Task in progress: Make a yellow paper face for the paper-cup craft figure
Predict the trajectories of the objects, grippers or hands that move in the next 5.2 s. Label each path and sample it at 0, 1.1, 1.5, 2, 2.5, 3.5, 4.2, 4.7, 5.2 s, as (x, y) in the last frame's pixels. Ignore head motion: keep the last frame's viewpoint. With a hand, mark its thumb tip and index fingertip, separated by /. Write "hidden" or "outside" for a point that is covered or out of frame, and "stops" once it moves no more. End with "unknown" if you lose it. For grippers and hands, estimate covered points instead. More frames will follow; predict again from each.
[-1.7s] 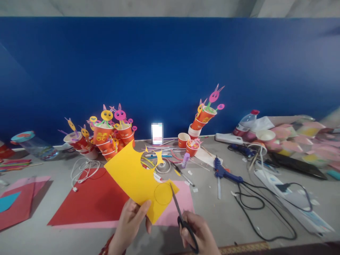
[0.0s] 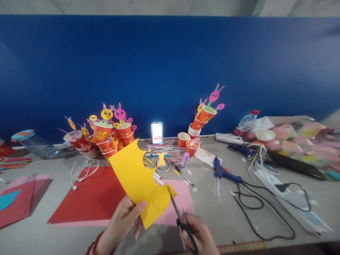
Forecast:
yellow paper sheet: (139, 181) (143, 182) (145, 181) (146, 182) (147, 182) (150, 183) (154, 184) (156, 184) (157, 185)
black-handled scissors: (179, 217) (178, 217) (179, 218) (179, 219) (179, 220) (179, 221) (180, 224) stops
left hand: (148, 199)/(150, 204) (146, 202)/(146, 204) (147, 199)/(149, 200) (145, 198)/(149, 196) (146, 200)/(145, 209) (145, 200)/(146, 206) (147, 199)/(151, 201) stops
right hand: (181, 231)/(185, 235) (181, 233)/(186, 236) (181, 233)/(186, 236) (182, 234)/(189, 236) (177, 236)/(189, 236) (183, 234)/(191, 239) (180, 240)/(191, 240) (182, 239)/(192, 239) (183, 242)/(194, 239)

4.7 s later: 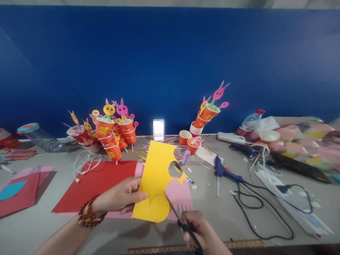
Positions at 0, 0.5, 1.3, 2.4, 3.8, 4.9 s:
yellow paper sheet: (156, 180) (157, 181) hidden (166, 169) (170, 174) (169, 176)
black-handled scissors: (178, 220) (179, 220) (179, 220) (173, 215) stops
right hand: (180, 233)/(189, 234) (181, 236)/(191, 234) (180, 234)/(192, 233) (175, 230)/(180, 230) (177, 230)/(179, 232) (175, 228)/(182, 231)

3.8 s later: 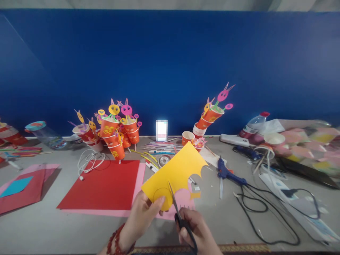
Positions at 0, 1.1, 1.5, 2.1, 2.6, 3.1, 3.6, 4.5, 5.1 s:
yellow paper sheet: (174, 174) (173, 176) (174, 177) (173, 178) (175, 177) (178, 178) (181, 179) (178, 183) (182, 188)
left hand: (167, 195)/(167, 200) (167, 194)/(167, 198) (167, 196)/(167, 201) (166, 195)/(164, 199) (166, 194)/(165, 199) (164, 194)/(163, 200) (165, 194)/(164, 200) (163, 192)/(162, 193) (165, 195)/(163, 197)

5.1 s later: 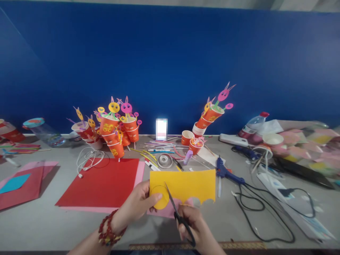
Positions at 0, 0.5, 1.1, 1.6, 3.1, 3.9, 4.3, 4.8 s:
yellow paper sheet: (182, 186) (182, 187) (182, 189) (183, 192) (181, 193) (180, 194) stops
left hand: (164, 194)/(162, 195) (165, 194)/(163, 195) (164, 191)/(163, 192) (166, 197)/(165, 196) (166, 198)/(167, 198) (164, 199)/(167, 198) stops

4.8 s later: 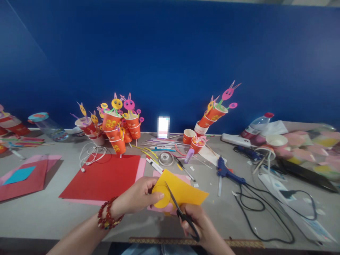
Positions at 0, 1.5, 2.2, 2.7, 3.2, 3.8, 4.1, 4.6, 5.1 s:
yellow paper sheet: (179, 192) (176, 194) (174, 198) (173, 200) (171, 203) (170, 204) (170, 206) (169, 207) (167, 205)

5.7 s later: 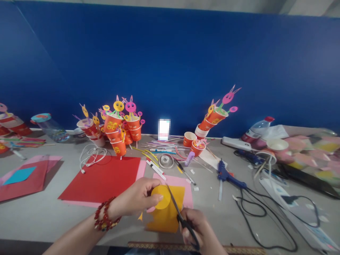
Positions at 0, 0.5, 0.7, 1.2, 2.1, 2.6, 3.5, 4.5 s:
right hand: (183, 231)/(187, 232) (184, 232)/(187, 233) (183, 230)/(186, 233) (183, 229)/(186, 233) (183, 231)/(187, 232) (185, 229)/(188, 233) (188, 233)/(187, 237) (190, 232)/(190, 235)

